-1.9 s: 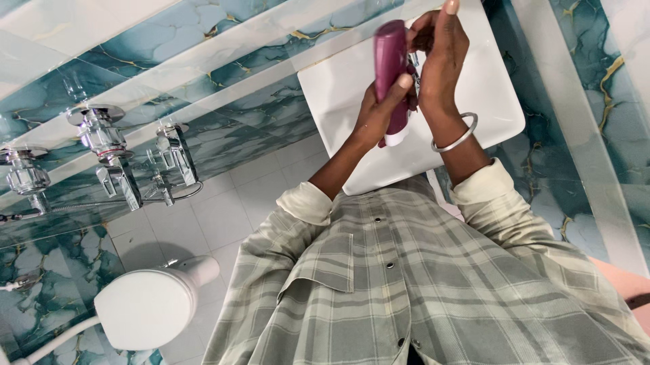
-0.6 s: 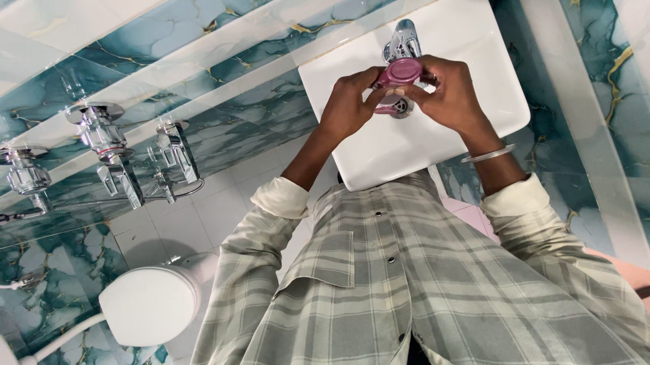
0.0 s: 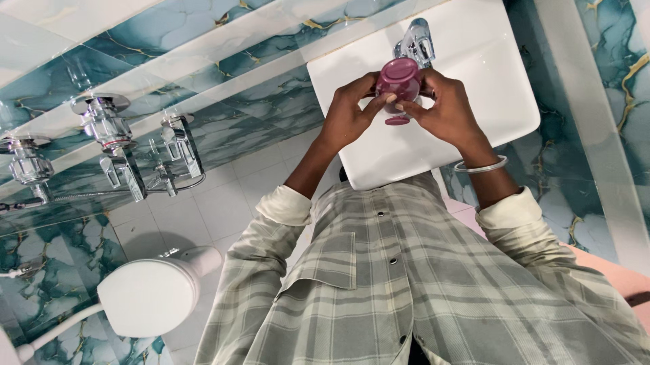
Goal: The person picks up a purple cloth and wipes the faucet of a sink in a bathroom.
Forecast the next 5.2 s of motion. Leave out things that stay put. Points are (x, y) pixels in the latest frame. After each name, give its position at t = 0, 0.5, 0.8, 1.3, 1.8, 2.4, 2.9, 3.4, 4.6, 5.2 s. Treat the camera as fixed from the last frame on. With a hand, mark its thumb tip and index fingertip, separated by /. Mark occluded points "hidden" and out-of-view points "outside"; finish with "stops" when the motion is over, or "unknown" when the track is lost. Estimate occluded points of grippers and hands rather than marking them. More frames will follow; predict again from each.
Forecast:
maroon plastic bottle: (398, 86) (394, 92) (399, 101) (406, 100) (402, 90) (400, 87) (402, 84) (403, 85) (543, 54) (539, 49)
left hand: (393, 96)/(390, 79) (386, 104)/(384, 91) (394, 105)/(387, 96) (392, 108)/(390, 92) (388, 99)/(385, 83) (390, 98)/(381, 85) (393, 91)/(382, 85) (398, 89)/(383, 87) (528, 68)/(528, 43) (519, 53)/(524, 40)
right hand: (397, 106)/(404, 83) (388, 110)/(397, 94) (391, 114)/(396, 97) (400, 105)/(403, 90) (394, 104)/(395, 86) (406, 97)/(403, 81) (393, 92)/(399, 73) (404, 91)/(407, 81) (541, 58)/(552, 42) (541, 50)/(549, 39)

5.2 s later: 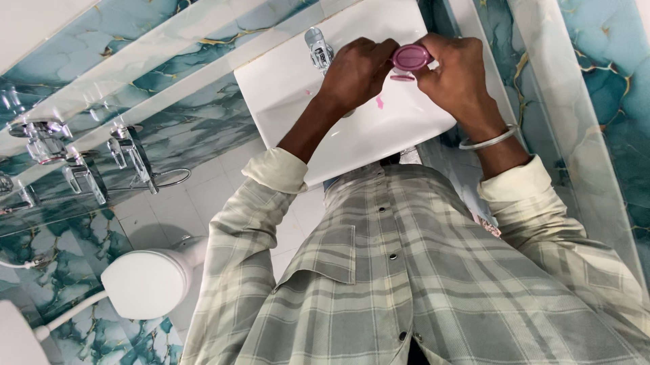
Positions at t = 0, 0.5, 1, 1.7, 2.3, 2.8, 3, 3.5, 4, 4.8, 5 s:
maroon plastic bottle: (409, 59) (398, 11) outside (378, 7) (361, 4) (272, 4) (270, 19) (259, 30) (258, 32) (366, 52) (369, 62)
left hand: (393, 63)/(394, 51) (377, 21)/outside (354, 9)/outside (358, 16)/outside (339, 15)/outside (255, 23)/outside (250, 33)/(237, 16) (239, 57)/(226, 33) (236, 50)/(222, 27) (227, 77)/(216, 42) (290, 71)/(321, 48)
right hand: (411, 59)/(415, 50) (411, 18)/outside unknown

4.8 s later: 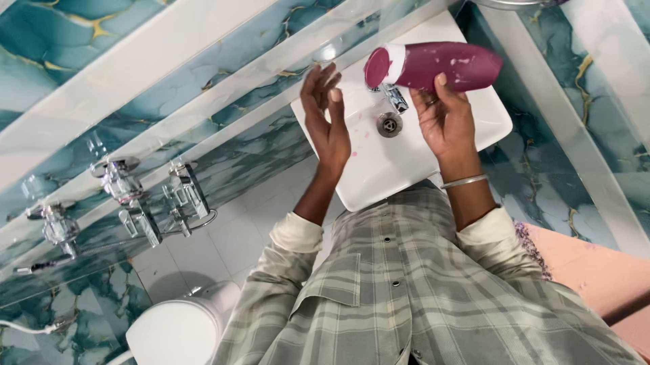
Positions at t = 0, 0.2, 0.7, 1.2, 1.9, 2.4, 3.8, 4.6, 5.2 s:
maroon plastic bottle: (439, 67) (440, 76) (456, 71) (475, 30) outside outside outside stops
purple checked cloth: outside outside outside outside outside (603, 67) (509, 108) (399, 128) (404, 141)
left hand: (336, 93)/(316, 66) (392, 83)/(403, 66) (464, 68)/(475, 37) (516, 26)/outside outside outside (446, 72)/(442, 56) (406, 39)/(390, 68) (404, 73)/(391, 78)
right hand: (441, 77)/(440, 68) (450, 89)/(440, 85) (466, 79)/(454, 74) (484, 70)/(472, 83) outside outside (552, 86)/(540, 78) (419, 116)/(404, 109) (412, 124)/(407, 122)

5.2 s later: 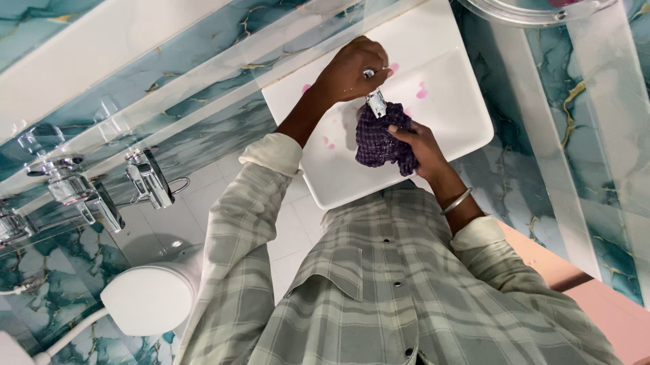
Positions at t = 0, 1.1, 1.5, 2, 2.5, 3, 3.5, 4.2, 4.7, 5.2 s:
purple checked cloth: (384, 138) (328, 141) (371, 133) (325, 152) (340, 129) (376, 112) (363, 156) (398, 101) (370, 120) (330, 141)
left hand: (388, 75)/(374, 79) (305, 164)/(302, 156) (316, 167)/(313, 159) (314, 172)/(311, 165) (311, 185)/(308, 176) (314, 182)/(312, 174) (330, 166)/(327, 159) (372, 156)/(369, 145) (369, 166)/(363, 158) (355, 177)/(346, 171)
right hand: (392, 128)/(388, 122) (338, 167)/(327, 152) (370, 129)/(377, 116) (337, 161)/(332, 146) (355, 117)/(363, 111) (392, 96)/(403, 91) (372, 174)/(366, 153) (401, 116)/(398, 99) (377, 126)/(378, 106) (348, 148)/(338, 133)

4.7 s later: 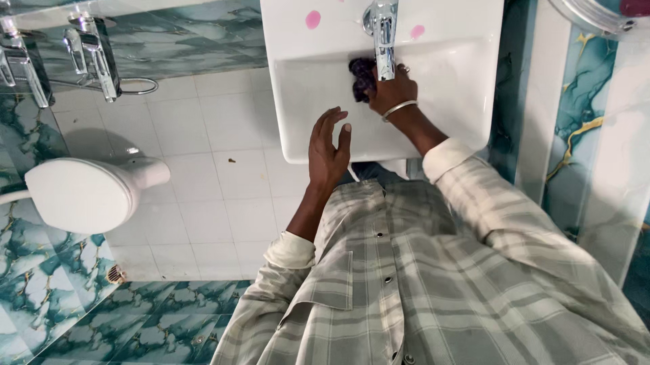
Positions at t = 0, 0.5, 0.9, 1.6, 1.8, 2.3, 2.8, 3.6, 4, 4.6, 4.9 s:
purple checked cloth: (366, 78) (316, 87) (370, 108) (297, 106) (337, 81) (334, 79) (304, 118) (364, 85) (449, 76) (442, 19) (415, 14)
left hand: (346, 127)/(343, 115) (328, 134)/(321, 124) (329, 143)/(324, 135) (318, 142)/(312, 128) (315, 132)/(306, 114) (302, 131)/(297, 116) (341, 141)/(331, 125) (369, 148)/(358, 128) (363, 141)/(353, 124) (374, 147)/(363, 127) (377, 151)/(367, 131)
right hand: (371, 89)/(380, 66) (332, 102)/(328, 81) (379, 131)/(383, 118) (303, 125)/(298, 101) (352, 97)/(350, 71) (344, 92)/(342, 73) (316, 131)/(307, 110) (371, 97)/(373, 78) (446, 79)/(454, 73) (425, 39)/outside (417, 38)/outside

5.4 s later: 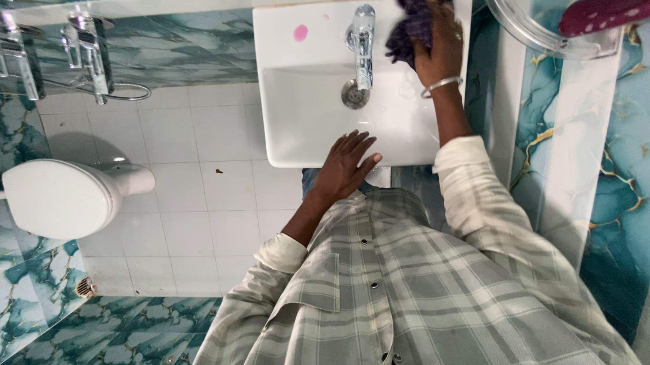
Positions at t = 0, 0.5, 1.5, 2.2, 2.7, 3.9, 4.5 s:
purple checked cloth: (414, 33) (437, 35) (444, 69) (411, 46) (443, 66) (345, 97) (308, 115)
left hand: (375, 157)/(369, 138) (371, 156)/(367, 136) (351, 155)/(346, 139) (349, 154)/(343, 138) (357, 166)/(350, 149) (307, 142)/(296, 118) (285, 129)/(274, 105)
right hand: (406, 46)/(417, 7) (422, 55)/(447, 22) (431, 97)/(459, 66) (406, 75)/(406, 41) (429, 91)/(441, 59) (356, 98)/(353, 91) (313, 120)/(314, 112)

